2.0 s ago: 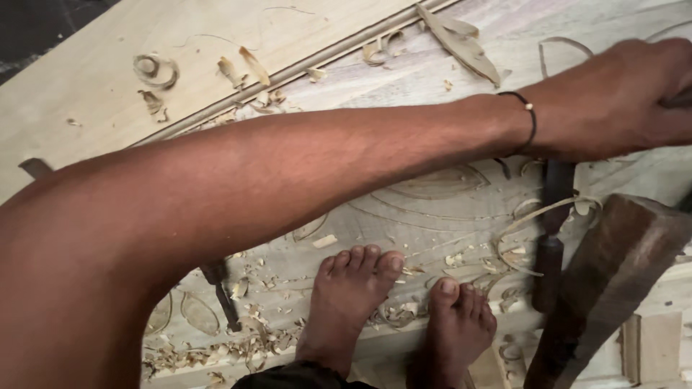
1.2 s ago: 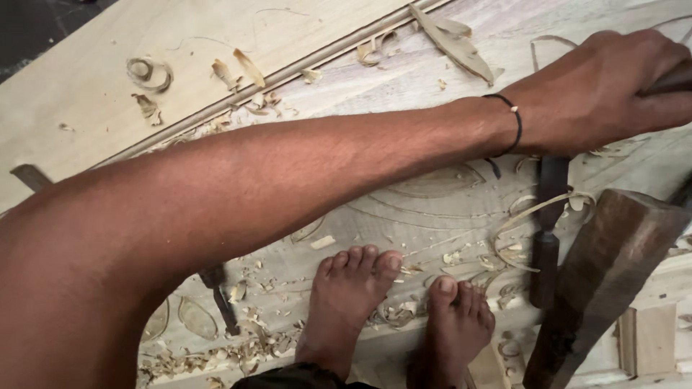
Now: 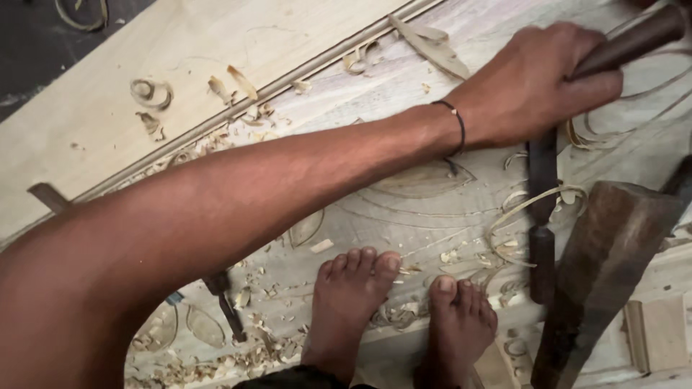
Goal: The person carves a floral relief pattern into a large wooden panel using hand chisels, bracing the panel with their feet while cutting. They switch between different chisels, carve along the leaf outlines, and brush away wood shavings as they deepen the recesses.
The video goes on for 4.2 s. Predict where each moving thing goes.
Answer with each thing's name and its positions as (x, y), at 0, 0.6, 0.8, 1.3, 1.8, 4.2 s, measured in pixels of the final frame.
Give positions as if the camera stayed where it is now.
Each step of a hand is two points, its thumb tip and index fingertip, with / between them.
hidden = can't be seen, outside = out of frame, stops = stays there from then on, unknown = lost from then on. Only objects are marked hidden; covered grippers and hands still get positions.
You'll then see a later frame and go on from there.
long chisel with a round brown wooden handle: (600, 58) (570, 44) (585, 10) (612, 51) (610, 53) (551, 45)
left hand: (614, 82)/(581, 90) (599, 63)/(559, 77) (627, 27)/(585, 31) (637, 76)/(603, 82) (635, 74)/(597, 82) (556, 75)/(536, 77)
right hand: (444, 286)/(448, 279) (445, 284)/(448, 279) (447, 283)/(449, 281) (445, 283)/(450, 278) (445, 284)/(447, 280) outside

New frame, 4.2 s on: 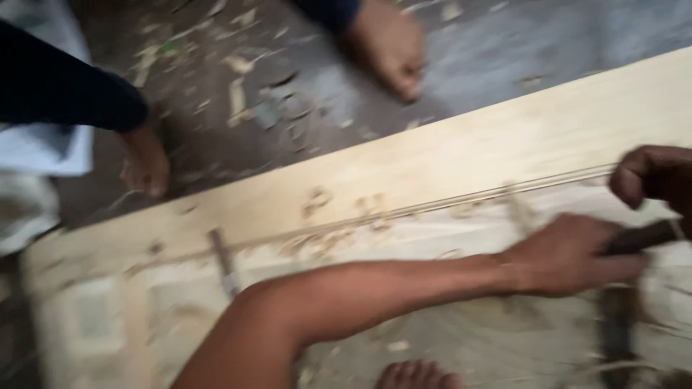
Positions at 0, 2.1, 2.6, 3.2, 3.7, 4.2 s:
long chisel with a round brown wooden handle: (629, 241) hidden hidden outside outside outside

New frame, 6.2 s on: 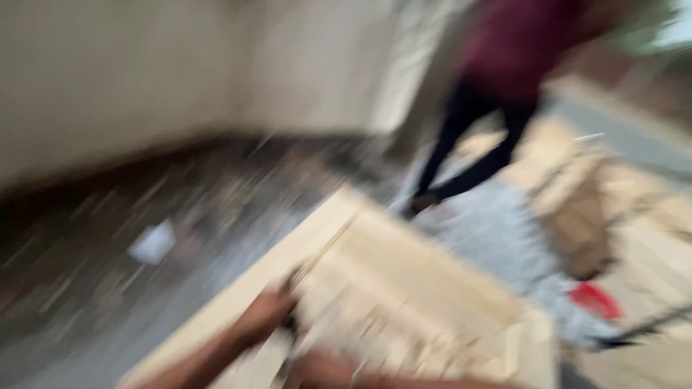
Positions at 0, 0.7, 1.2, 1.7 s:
long chisel with a round brown wooden handle: (291, 319) (264, 343) (274, 373) (282, 375)
left hand: (294, 295)/(295, 285) (280, 336)/(277, 358) (290, 366)/outside (295, 372)/(297, 385)
right hand: (293, 360)/(285, 381) (326, 300)/(326, 308) outside outside

